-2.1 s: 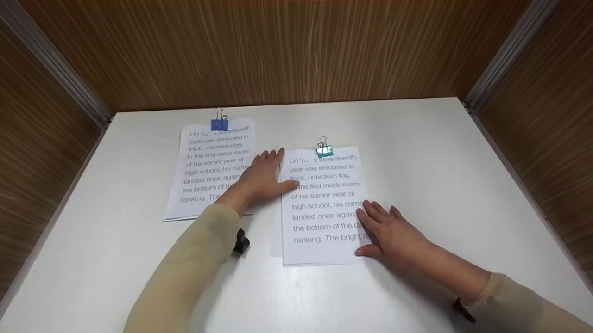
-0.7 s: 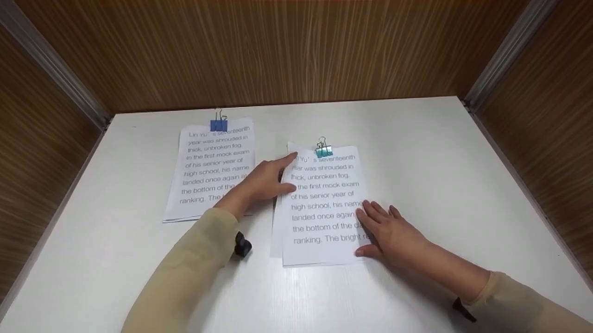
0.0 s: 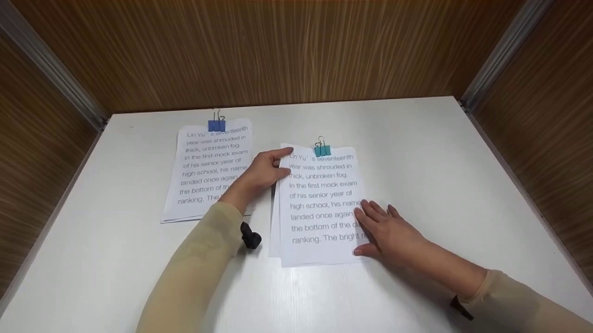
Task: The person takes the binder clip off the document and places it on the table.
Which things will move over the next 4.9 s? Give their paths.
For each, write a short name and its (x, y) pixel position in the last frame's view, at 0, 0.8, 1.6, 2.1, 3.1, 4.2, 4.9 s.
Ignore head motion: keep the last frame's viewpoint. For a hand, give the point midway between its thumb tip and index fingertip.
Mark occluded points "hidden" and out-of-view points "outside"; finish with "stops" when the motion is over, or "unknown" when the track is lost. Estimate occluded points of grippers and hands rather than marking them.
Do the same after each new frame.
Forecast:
teal binder clip: (322, 150) (325, 144) (340, 144) (341, 144) (358, 121) (416, 162) (415, 166)
right hand: (361, 229) (370, 190) (351, 126) (346, 133) (366, 108) (422, 150) (419, 154)

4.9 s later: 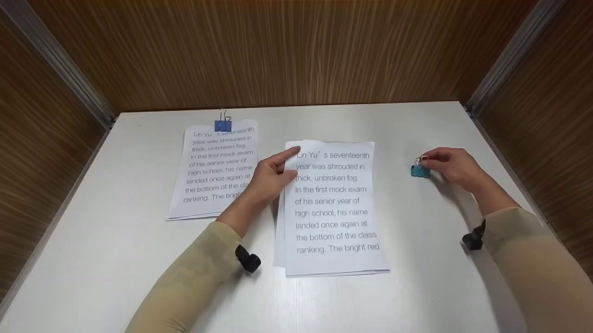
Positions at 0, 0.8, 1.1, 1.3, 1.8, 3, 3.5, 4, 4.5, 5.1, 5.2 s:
stack of printed white pages: (333, 205) (333, 211) (333, 212) (333, 211) (332, 212) (354, 195) (366, 190) (372, 187) stops
left hand: (304, 158) (303, 164) (303, 168) (309, 182) (310, 226) (335, 212) unknown
right hand: (425, 159) (420, 147) (398, 162) (381, 179) (355, 219) (378, 210) (388, 206) (393, 203) unknown

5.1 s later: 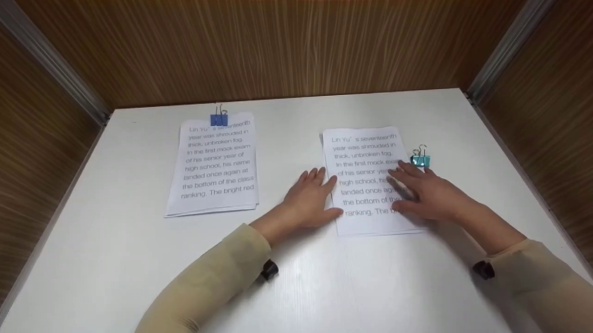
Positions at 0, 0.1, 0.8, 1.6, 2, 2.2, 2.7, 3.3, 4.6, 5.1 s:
stack of printed white pages: (216, 163) (216, 163) (216, 163) (216, 162) (216, 161) (216, 160) (227, 165) (241, 174) (271, 195) (278, 202)
blue binder clip: (219, 119) (219, 119) (219, 119) (218, 120) (218, 120) (217, 120) (227, 123) (241, 130) (269, 146) (275, 150)
left hand: (342, 190) (335, 188) (230, 174) (203, 184) (205, 186) (205, 186) (216, 190) (232, 202) (262, 226) (268, 232)
right hand: (395, 186) (393, 185) (304, 172) (249, 181) (249, 188) (250, 189) (261, 194) (280, 203) (312, 228) (318, 236)

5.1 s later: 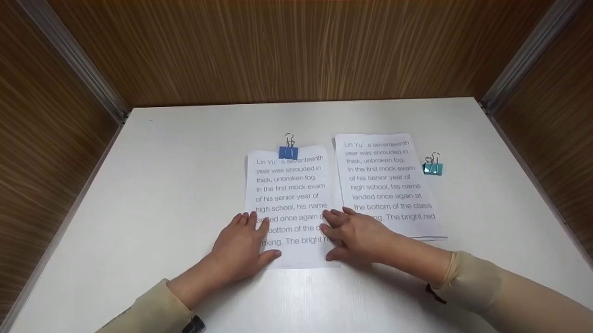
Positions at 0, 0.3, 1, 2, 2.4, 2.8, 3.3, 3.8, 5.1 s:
left hand: (279, 233) (279, 233) (268, 192) (259, 150) (265, 154) (266, 157) (266, 155) (270, 151) (267, 145)

